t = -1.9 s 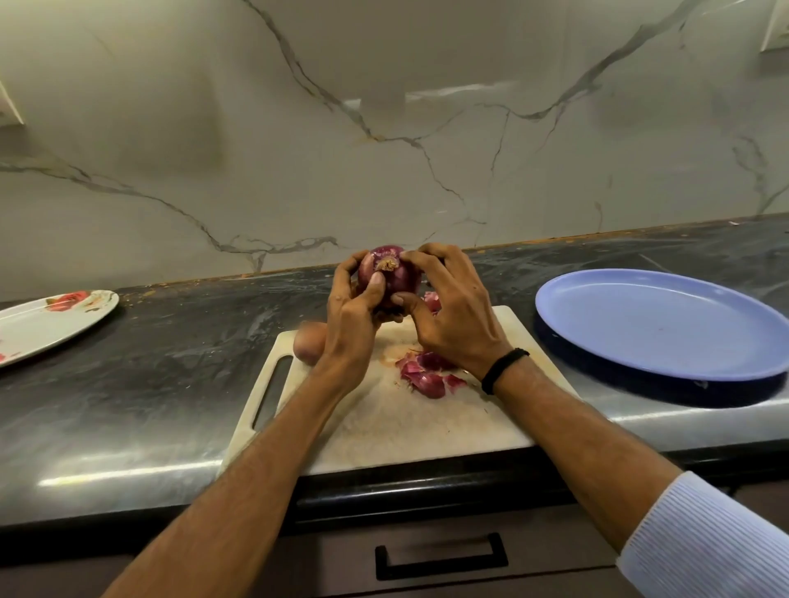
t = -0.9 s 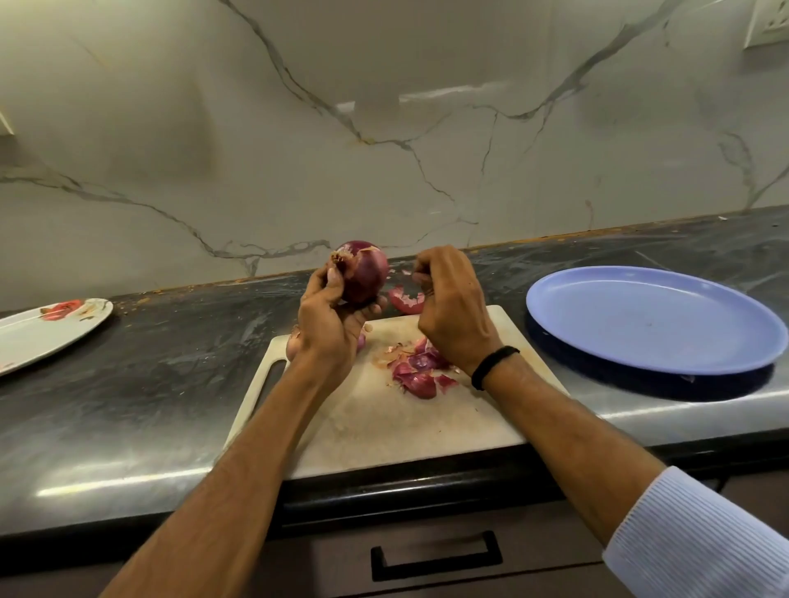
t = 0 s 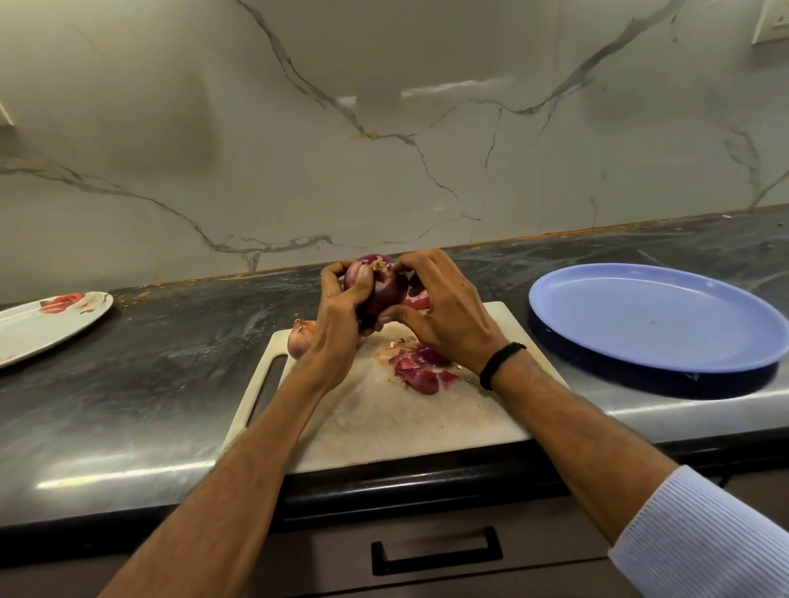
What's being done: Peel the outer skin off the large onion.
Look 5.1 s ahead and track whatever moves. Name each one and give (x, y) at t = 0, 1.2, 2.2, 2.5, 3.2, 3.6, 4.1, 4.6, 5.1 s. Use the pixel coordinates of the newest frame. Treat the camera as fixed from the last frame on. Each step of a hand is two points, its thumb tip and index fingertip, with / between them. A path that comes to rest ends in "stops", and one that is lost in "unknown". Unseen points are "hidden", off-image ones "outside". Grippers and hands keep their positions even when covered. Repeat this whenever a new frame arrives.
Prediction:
left hand: (367, 268)/(366, 268) (366, 272)/(361, 259) (376, 276)/(369, 261) (375, 275)/(369, 261) (345, 269)/(367, 262) (349, 269)/(369, 267) stops
right hand: (380, 309)/(400, 269) (415, 269)/(410, 249) (412, 278)/(410, 265) (420, 274)/(418, 276) (386, 299)/(408, 248) (392, 298)/(400, 266) (398, 293)/(403, 285) (398, 296)/(400, 263) (408, 275)/(408, 260)

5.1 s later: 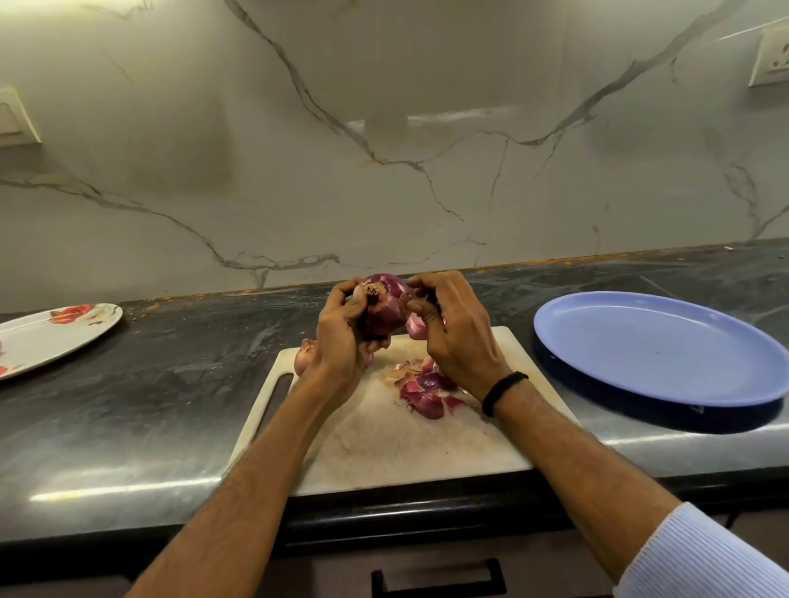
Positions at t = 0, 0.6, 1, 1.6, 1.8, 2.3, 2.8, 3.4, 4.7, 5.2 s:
right hand: (417, 299)/(417, 284) (396, 323)/(408, 289) (394, 320)/(411, 294) (421, 301)/(415, 295) (429, 304)/(417, 298) (424, 302)/(418, 282) (425, 302)/(422, 300) (388, 326)/(412, 291) (394, 318)/(414, 299) (391, 317)/(412, 289)

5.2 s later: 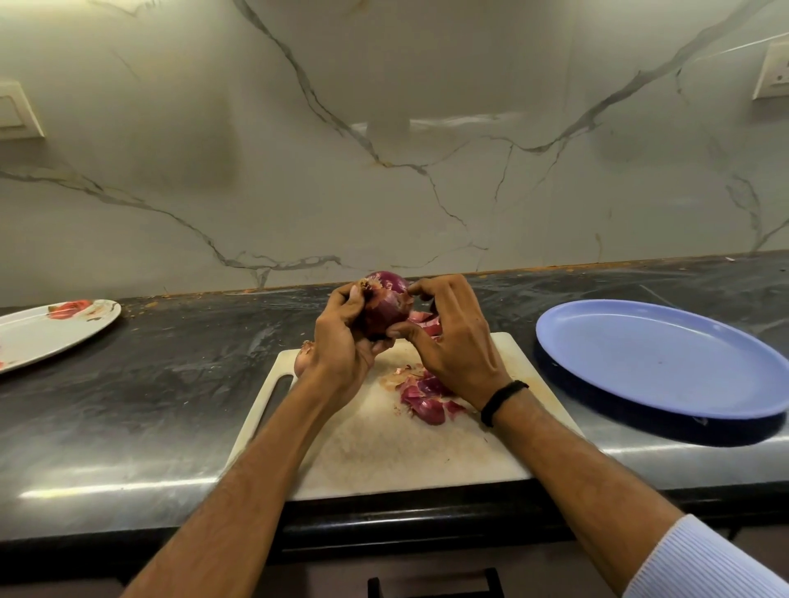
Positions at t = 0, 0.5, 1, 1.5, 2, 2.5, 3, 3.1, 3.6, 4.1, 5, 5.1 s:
right hand: (393, 321)/(414, 293) (395, 322)/(416, 301) (385, 332)/(418, 290) (389, 325)/(419, 293) (389, 326)/(419, 290) (392, 321)/(420, 280) (408, 307)/(423, 303) (424, 298)/(429, 289) (432, 308)/(425, 304) (384, 334)/(409, 290) (420, 319)/(421, 320) (427, 317)/(428, 313)

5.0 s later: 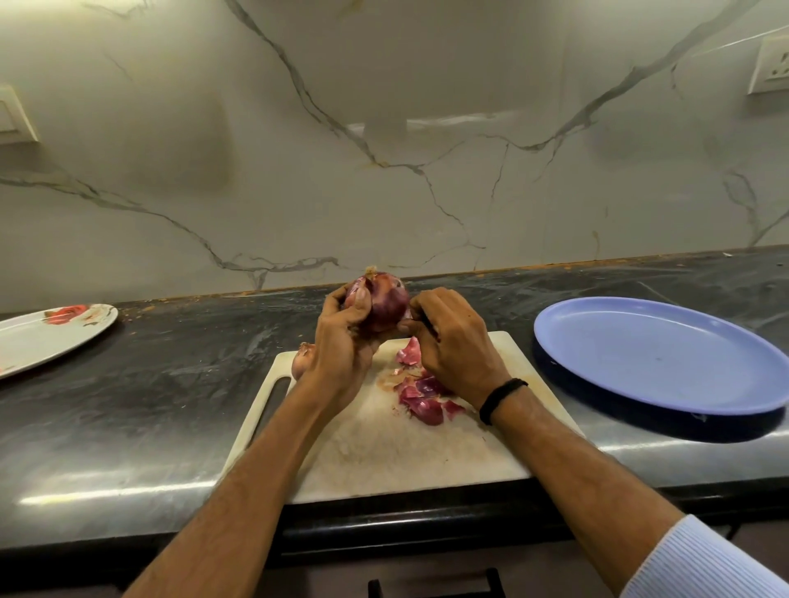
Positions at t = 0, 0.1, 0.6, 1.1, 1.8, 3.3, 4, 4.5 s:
large red onion: (378, 302) (378, 301) (392, 307) (400, 309) (381, 299) (388, 331) (395, 320) (404, 326)
left hand: (368, 294)/(366, 287) (368, 294)/(367, 284) (387, 300)/(384, 276) (396, 307)/(397, 286) (354, 288)/(378, 294) (378, 284)/(398, 316) (387, 283)/(401, 288) (402, 287)/(413, 301)
right hand: (417, 319)/(418, 320) (425, 317)/(426, 313) (417, 305)/(420, 292) (437, 304)/(426, 304) (468, 299)/(460, 288) (421, 315)/(413, 325) (416, 297)/(420, 324) (432, 296)/(431, 321)

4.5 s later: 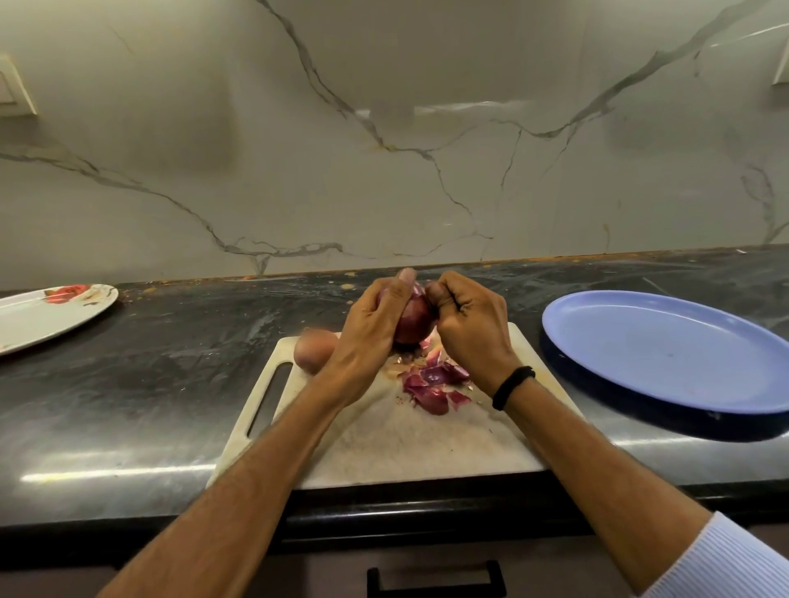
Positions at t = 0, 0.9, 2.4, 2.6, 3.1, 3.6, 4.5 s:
large red onion: (411, 313) (401, 304) (405, 302) (396, 302) (386, 299) (382, 298) (391, 301)
left hand: (410, 273)/(420, 289) (393, 259)/(408, 285) (442, 312)/(415, 273) (429, 299)/(410, 274) (393, 289)/(391, 269) (359, 263)/(384, 281) (378, 275)/(385, 277)
right hand: (440, 284)/(438, 310) (425, 284)/(434, 316) (437, 287)/(445, 305) (445, 283)/(451, 300) (456, 265)/(452, 289) (435, 289)/(429, 282) (388, 328)/(407, 280)

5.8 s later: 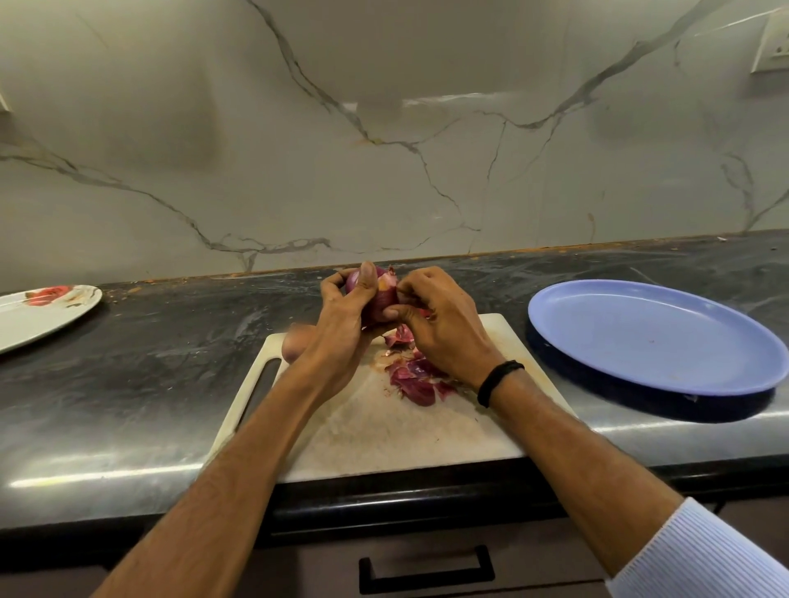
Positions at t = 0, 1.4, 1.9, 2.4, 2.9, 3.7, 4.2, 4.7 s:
large red onion: (372, 296) (377, 286) (378, 291) (375, 282) (389, 289) (374, 288) (382, 295) (382, 294)
left hand: (371, 265)/(367, 271) (365, 267)/(358, 266) (364, 267)/(364, 269) (366, 265)/(357, 264) (371, 266)/(381, 271) (350, 266)/(373, 264) (361, 272)/(383, 268) (351, 274)/(380, 280)
right hand: (394, 306)/(404, 302) (395, 296)/(401, 271) (394, 295)/(397, 269) (405, 277)/(411, 265) (424, 278)/(412, 275) (411, 282)/(409, 257) (414, 284)/(410, 278) (422, 286)/(412, 287)

